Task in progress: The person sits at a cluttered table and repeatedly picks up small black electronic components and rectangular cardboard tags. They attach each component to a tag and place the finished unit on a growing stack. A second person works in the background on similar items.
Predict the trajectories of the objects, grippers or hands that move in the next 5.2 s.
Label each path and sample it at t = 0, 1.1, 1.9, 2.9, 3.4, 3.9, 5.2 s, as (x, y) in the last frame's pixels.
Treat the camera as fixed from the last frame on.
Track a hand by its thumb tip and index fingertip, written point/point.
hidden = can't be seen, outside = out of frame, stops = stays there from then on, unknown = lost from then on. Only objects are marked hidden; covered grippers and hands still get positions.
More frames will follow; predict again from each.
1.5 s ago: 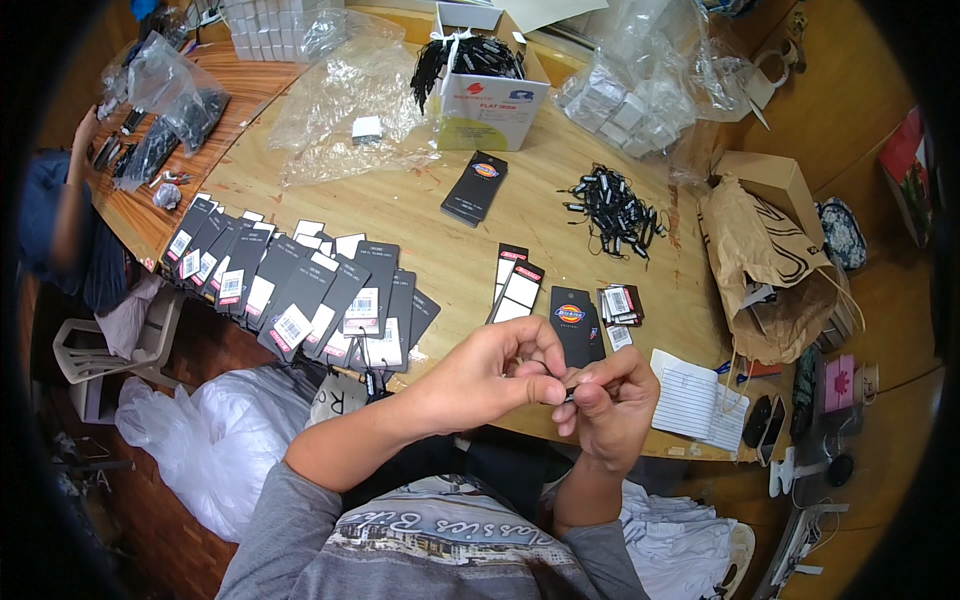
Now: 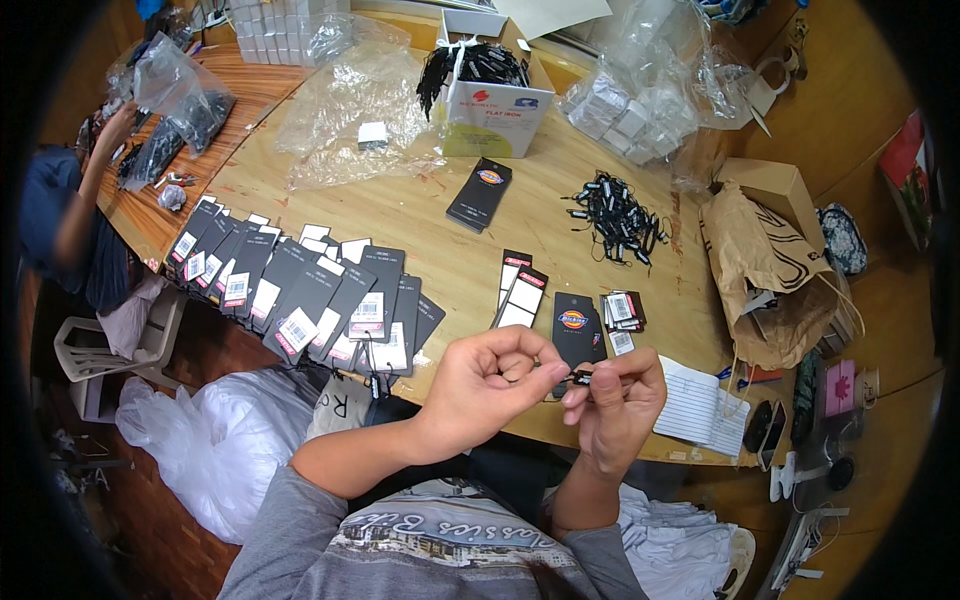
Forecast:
black string fastener with plastic seal: (581, 376) (571, 385) (581, 429) (568, 461) (581, 464) (581, 446) (526, 212)
black hang tag set with barcode label: hidden hidden (531, 464) (530, 503) (537, 498) (501, 493) (476, 310)
left hand: (557, 370)/(555, 368) (563, 381)/(555, 376) (554, 436)/(560, 442) (560, 460)/(570, 468) (557, 474)/(561, 480) (511, 457)/(509, 465) (412, 258)/(432, 262)
right hand: (601, 370)/(604, 370) (588, 375)/(593, 373) (593, 422)/(602, 418) (579, 448)/(584, 452) (593, 454)/(604, 454) (592, 434)/(600, 432) (540, 203)/(528, 197)

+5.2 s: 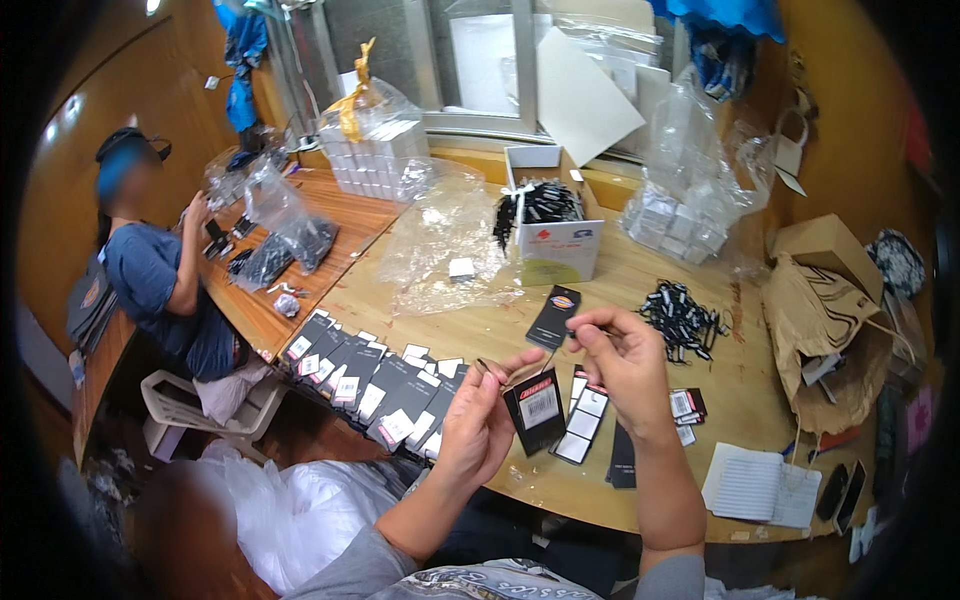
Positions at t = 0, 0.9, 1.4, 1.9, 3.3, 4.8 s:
black string fastener with plastic seal: (571, 334) (475, 423) (467, 429) (511, 422) (596, 363) (521, 436)
black hang tag set with barcode label: (535, 409) (416, 399) (409, 405) (462, 438) (502, 417) (460, 422)
left hand: (488, 372)/(503, 375) (383, 353)/(378, 368) (384, 365)/(376, 384) (469, 418)/(451, 428) (505, 421)/(513, 388) (466, 429)/(453, 410)
right hand: (581, 327)/(573, 323) (483, 425)/(477, 418) (479, 424)/(473, 421) (501, 391)/(485, 387) (580, 376)/(588, 340) (479, 432)/(481, 423)

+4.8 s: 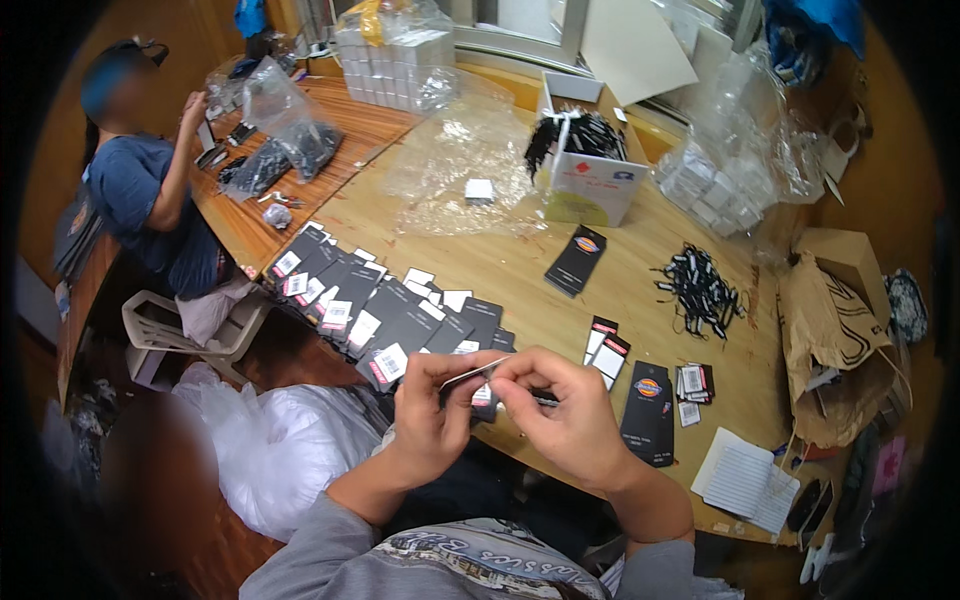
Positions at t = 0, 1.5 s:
black string fastener with plastic seal: (546, 400) (566, 391)
black hang tag set with barcode label: (473, 374) (498, 356)
left hand: (478, 382)/(467, 360) (496, 362)/(485, 343)
right hand: (497, 391)/(500, 379) (516, 368)/(521, 359)

